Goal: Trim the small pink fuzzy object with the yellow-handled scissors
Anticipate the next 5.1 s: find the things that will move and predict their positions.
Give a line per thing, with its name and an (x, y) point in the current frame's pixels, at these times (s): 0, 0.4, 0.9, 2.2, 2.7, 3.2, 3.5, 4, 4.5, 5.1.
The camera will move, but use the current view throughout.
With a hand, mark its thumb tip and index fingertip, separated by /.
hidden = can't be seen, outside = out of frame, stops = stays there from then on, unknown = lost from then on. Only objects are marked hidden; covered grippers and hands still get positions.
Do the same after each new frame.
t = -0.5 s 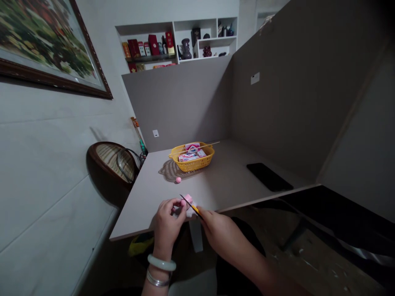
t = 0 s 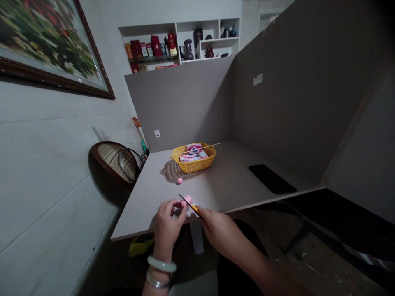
yellow-handled scissors: (194, 208) (196, 209) (192, 207) (193, 208) (194, 208) (200, 213) (204, 220) (203, 218) (200, 215) (205, 222)
right hand: (205, 220)/(194, 211) (206, 221)/(195, 212) (204, 219)/(193, 210) (205, 221)/(193, 212) (206, 220)/(195, 214) (210, 225)/(199, 217) (217, 236)/(203, 221) (217, 235)/(202, 222) (215, 232)/(204, 230) (215, 235)/(207, 235)

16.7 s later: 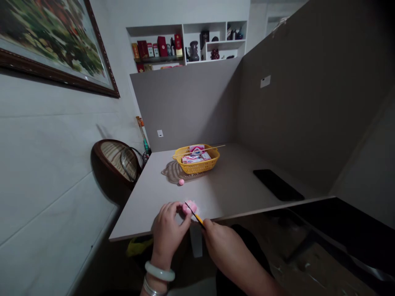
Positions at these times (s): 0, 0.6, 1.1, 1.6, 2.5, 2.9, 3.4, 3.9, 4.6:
yellow-handled scissors: (197, 217) (198, 217) (197, 217) (201, 221) (203, 224) (201, 220) (197, 216) (198, 217) (201, 224)
right hand: (211, 232)/(205, 236) (209, 232)/(203, 235) (208, 231)/(203, 235) (212, 235)/(207, 240) (213, 238)/(209, 243) (211, 234)/(205, 237) (205, 229)/(201, 230) (208, 232)/(203, 234) (210, 236)/(205, 239)

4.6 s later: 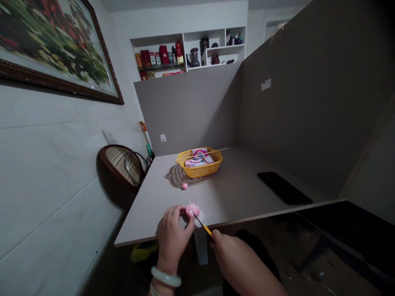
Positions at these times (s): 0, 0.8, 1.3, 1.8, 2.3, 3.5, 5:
yellow-handled scissors: (205, 228) (204, 224) (206, 227) (204, 224) (201, 220) (201, 220) (204, 223)

